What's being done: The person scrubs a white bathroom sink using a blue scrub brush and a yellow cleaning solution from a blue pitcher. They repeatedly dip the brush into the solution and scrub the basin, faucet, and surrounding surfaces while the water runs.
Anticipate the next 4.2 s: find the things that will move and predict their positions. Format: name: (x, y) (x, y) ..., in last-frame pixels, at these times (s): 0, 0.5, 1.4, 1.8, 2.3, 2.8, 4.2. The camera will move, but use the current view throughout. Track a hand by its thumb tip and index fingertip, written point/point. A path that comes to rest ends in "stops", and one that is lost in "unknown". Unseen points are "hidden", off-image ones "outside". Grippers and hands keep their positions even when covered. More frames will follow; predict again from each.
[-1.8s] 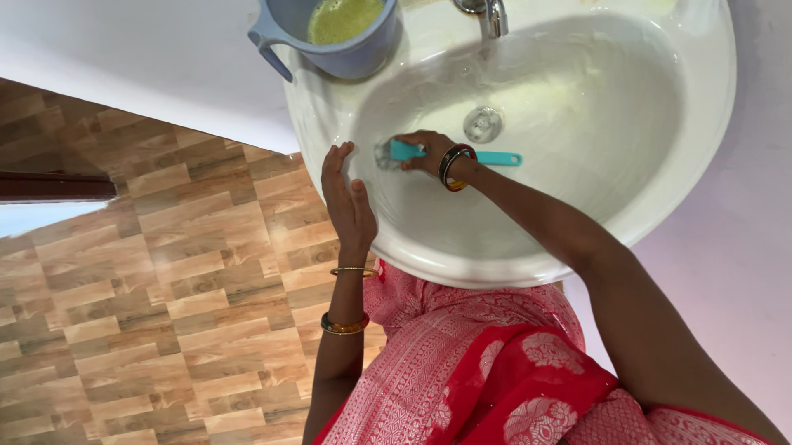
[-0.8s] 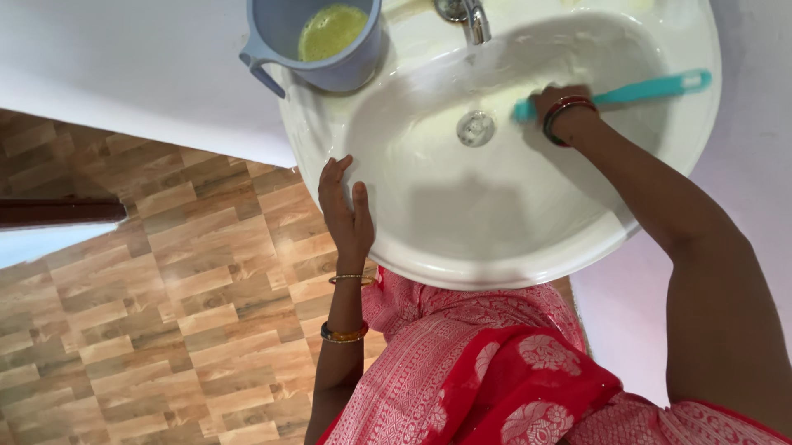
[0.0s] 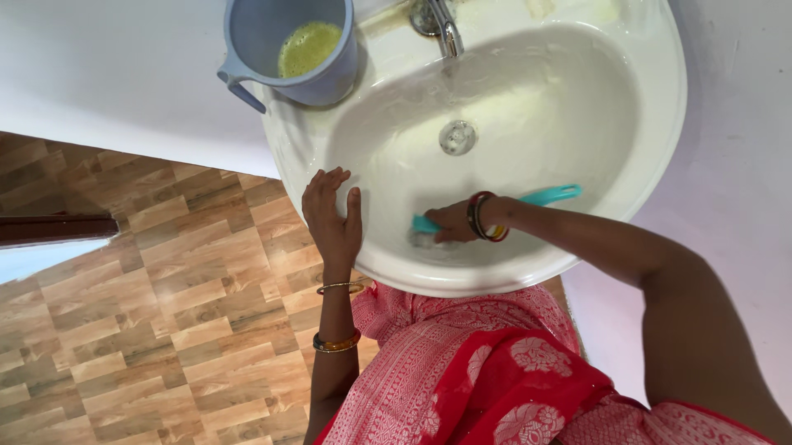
turquoise scrub brush: (495, 208) (468, 203) (544, 173) (514, 132) (520, 115) (499, 138) (559, 150)
left hand: (355, 189)/(345, 174) (387, 194)/(373, 172) (473, 209)/(467, 203) (461, 160)/(455, 157) (472, 153)/(469, 151) (446, 149)/(446, 147) (543, 156)/(509, 121)
right hand: (442, 235)/(444, 217) (413, 219)/(413, 200) (515, 196)/(504, 191) (504, 167)/(489, 136) (515, 136)/(498, 108) (544, 159)/(509, 123) (583, 175)/(577, 166)

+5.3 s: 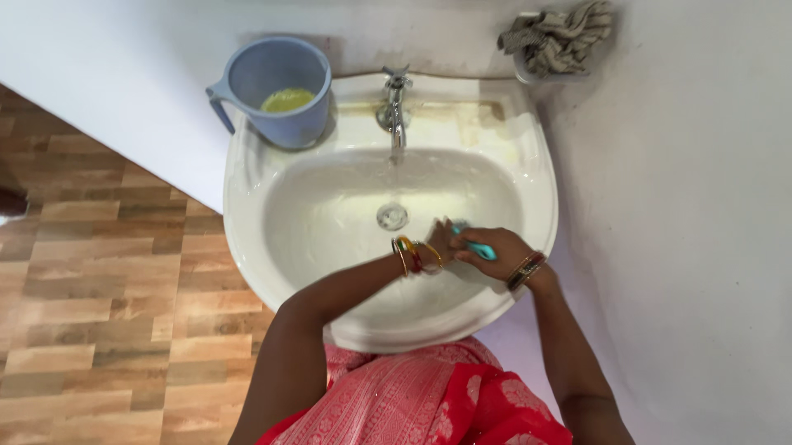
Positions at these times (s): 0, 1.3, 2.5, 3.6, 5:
turquoise scrub brush: (470, 242) (467, 259) (427, 136) (481, 151) (484, 165)
left hand: (473, 253)/(468, 226) (453, 278)/(445, 251) (450, 147)/(453, 137) (500, 173)/(510, 164) (505, 188)/(511, 180)
right hand: (458, 256)/(458, 246) (465, 263)/(466, 254) (423, 151)/(428, 145) (467, 168)/(472, 160) (466, 180)/(472, 170)

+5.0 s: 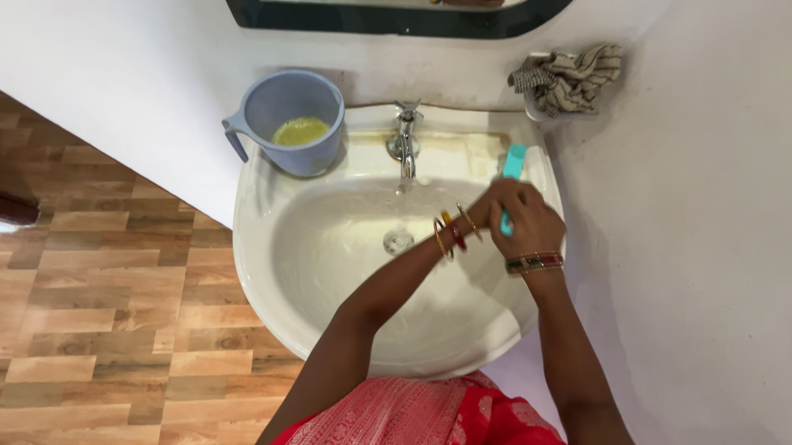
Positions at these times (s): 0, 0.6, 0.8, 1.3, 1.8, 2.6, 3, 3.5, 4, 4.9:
turquoise scrub brush: (510, 189) (509, 208) (516, 169) (473, 163) (450, 175) (449, 180) (439, 181) (424, 192) (348, 191) (339, 144)
blue plastic pitcher: (295, 122) (295, 122) (295, 122) (295, 122) (295, 122) (295, 122) (295, 122) (287, 108) (260, 106) (149, 109)
left hand: (528, 212)/(534, 204) (522, 228)/(526, 216) (533, 190)/(534, 181) (489, 176)/(492, 172) (467, 185)/(468, 183) (384, 188)/(368, 170) (316, 150)/(290, 152) (273, 109)/(256, 93) (260, 127)/(239, 101) (144, 138)/(120, 96)
right hand: (495, 204)/(500, 194) (501, 227)/(506, 218) (508, 183)/(515, 170) (473, 182)/(477, 169) (453, 195)/(455, 190) (452, 187)/(455, 180) (442, 187)/(445, 182) (426, 206)/(430, 198) (346, 219)/(348, 209) (337, 161)/(339, 151)

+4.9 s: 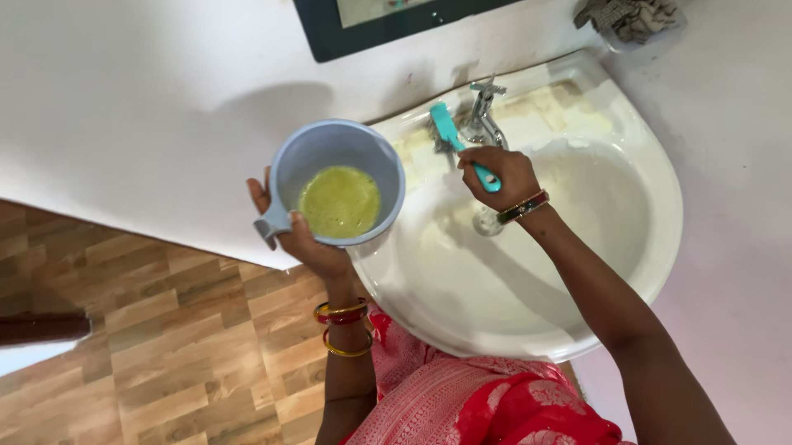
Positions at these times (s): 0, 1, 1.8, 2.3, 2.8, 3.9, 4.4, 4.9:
turquoise scrub brush: (463, 150) (427, 155) (410, 217) (440, 193) (451, 155) (504, 214) (540, 212) (576, 122)
blue plastic pitcher: (337, 187) (319, 249) (321, 246) (359, 172) (372, 130) stops
left hand: (303, 218)/(254, 185) (278, 274)/(236, 241) (279, 270)/(238, 237) (323, 186)/(284, 160) (349, 140)/(307, 125) (396, 222)/(384, 201) (395, 222)/(394, 209) (409, 229)/(388, 202)
right hand: (467, 167)/(464, 156) (429, 183)/(423, 176) (420, 245)/(413, 242) (445, 213)/(440, 210) (443, 191)/(442, 187) (509, 243)/(503, 236) (541, 238)/(536, 230) (568, 150)/(564, 141)

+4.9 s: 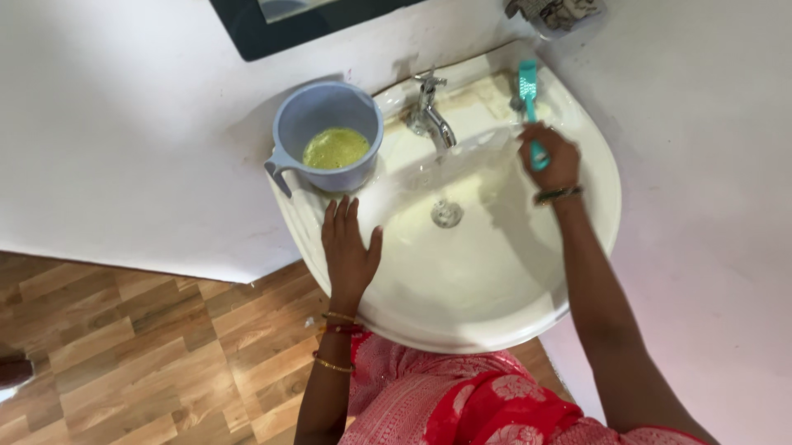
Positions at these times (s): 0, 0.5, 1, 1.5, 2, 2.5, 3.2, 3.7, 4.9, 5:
turquoise scrub brush: (531, 115) (500, 111) (504, 112) (519, 141) (511, 155) (477, 173) (461, 193) (468, 199) (438, 205) (453, 194)
left hand: (377, 228)/(354, 202) (383, 226)/(353, 199) (381, 223)/(352, 196) (379, 222)/(352, 195) (379, 223)/(353, 197) (377, 223)/(357, 199) (378, 224)/(364, 203) (378, 224)/(364, 203) (381, 222)/(368, 205) (383, 222)/(371, 206)
right hand: (526, 143)/(521, 134) (506, 132)/(501, 127) (508, 135)/(504, 128) (522, 165)/(517, 161) (503, 189)/(502, 185) (458, 228)/(466, 204) (440, 253)/(445, 220) (444, 230)/(454, 217) (426, 208)/(423, 203) (444, 196)/(439, 189)

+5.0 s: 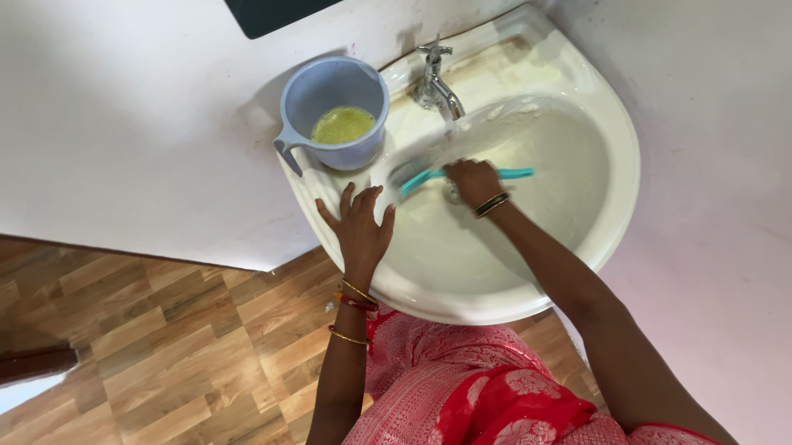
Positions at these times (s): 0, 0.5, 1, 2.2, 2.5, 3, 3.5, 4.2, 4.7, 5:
turquoise scrub brush: (463, 174) (482, 153) (511, 150) (521, 146) (508, 152) (561, 96) (600, 105) (595, 169) (547, 224) (539, 228)
right hand: (453, 177)/(448, 170) (473, 154)/(469, 148) (494, 152)/(490, 147) (501, 139)/(501, 134) (488, 150)/(484, 151) (542, 110)/(524, 105) (573, 119)/(562, 119) (577, 197)/(570, 196) (541, 232)/(527, 236) (528, 250)/(503, 240)

